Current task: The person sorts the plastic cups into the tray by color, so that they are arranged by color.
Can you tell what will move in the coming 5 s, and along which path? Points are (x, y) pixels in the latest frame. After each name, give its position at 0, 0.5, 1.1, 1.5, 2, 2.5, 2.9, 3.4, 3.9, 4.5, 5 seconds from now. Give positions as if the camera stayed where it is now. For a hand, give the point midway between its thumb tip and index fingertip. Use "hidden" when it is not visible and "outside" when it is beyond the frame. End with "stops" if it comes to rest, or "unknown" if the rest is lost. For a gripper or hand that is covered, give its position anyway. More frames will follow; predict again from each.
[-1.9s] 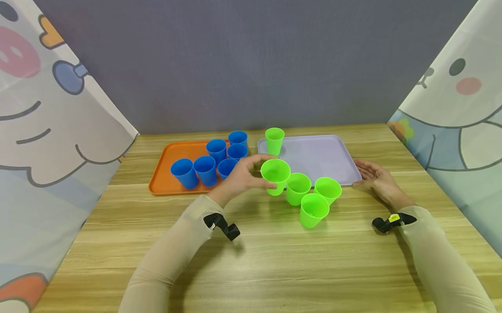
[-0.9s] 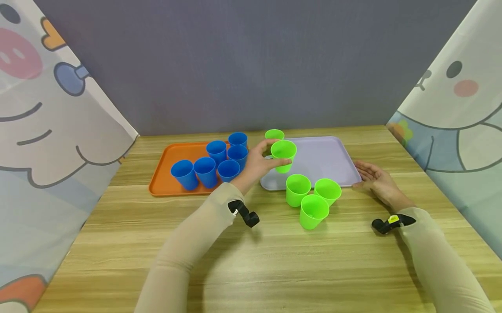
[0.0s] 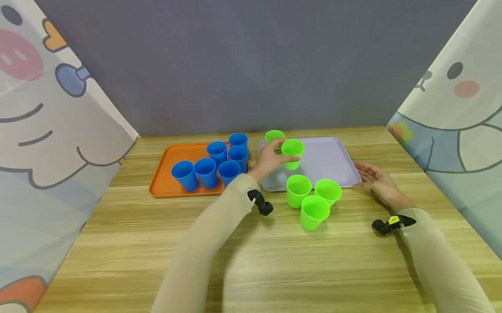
left hand: (295, 148) (298, 146) (298, 145) (298, 144) (297, 144) (293, 146) (284, 148) (284, 158) (290, 176) (300, 186) (302, 187)

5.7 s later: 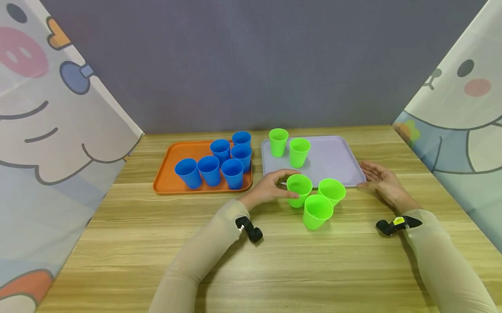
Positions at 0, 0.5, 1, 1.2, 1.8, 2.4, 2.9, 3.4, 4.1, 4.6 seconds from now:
green plastic cup: (298, 190) (289, 181) (283, 173) (281, 170) (278, 164) (277, 159) stops
left hand: (301, 186) (290, 177) (283, 168) (282, 164) (278, 158) (277, 152) (277, 150) (277, 148) (278, 147) (276, 142)

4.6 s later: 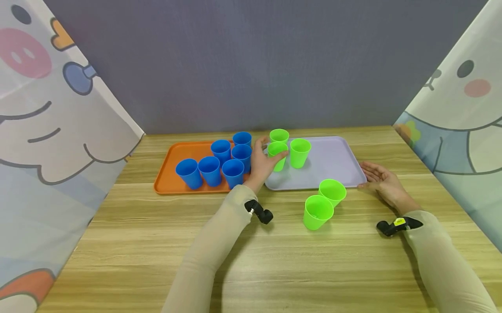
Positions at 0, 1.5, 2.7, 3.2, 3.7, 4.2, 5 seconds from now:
green plastic cup: (318, 212) (318, 212) (319, 212) (317, 212) (312, 204) (308, 188) (312, 171)
left hand: (277, 142) (318, 196) (322, 213) (321, 212) (316, 203) (311, 185) (315, 165)

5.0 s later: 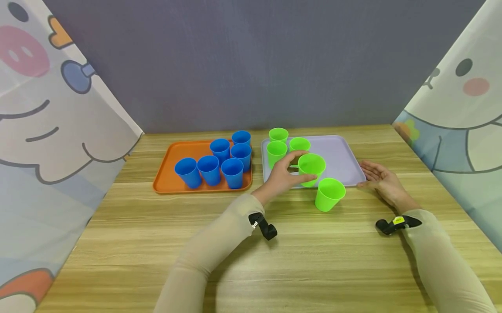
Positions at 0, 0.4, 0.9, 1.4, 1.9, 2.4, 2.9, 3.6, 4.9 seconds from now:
left hand: (314, 164) (318, 163) (321, 163) (321, 162) (324, 161) (324, 159) (324, 159) (316, 165) (320, 189)

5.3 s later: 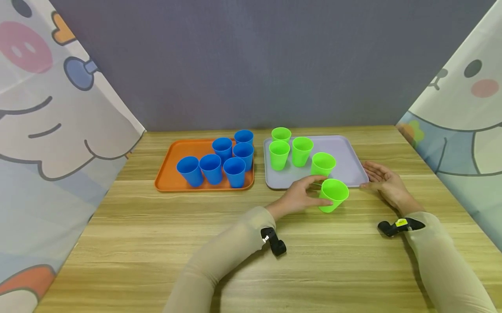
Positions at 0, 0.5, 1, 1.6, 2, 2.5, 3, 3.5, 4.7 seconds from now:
green plastic cup: (333, 195) (335, 195) (336, 196) (335, 196) (328, 195) (315, 190) (305, 185) (299, 176) (296, 171)
left hand: (332, 192) (338, 192) (340, 193) (339, 193) (331, 192) (316, 187) (306, 181) (299, 171) (297, 166)

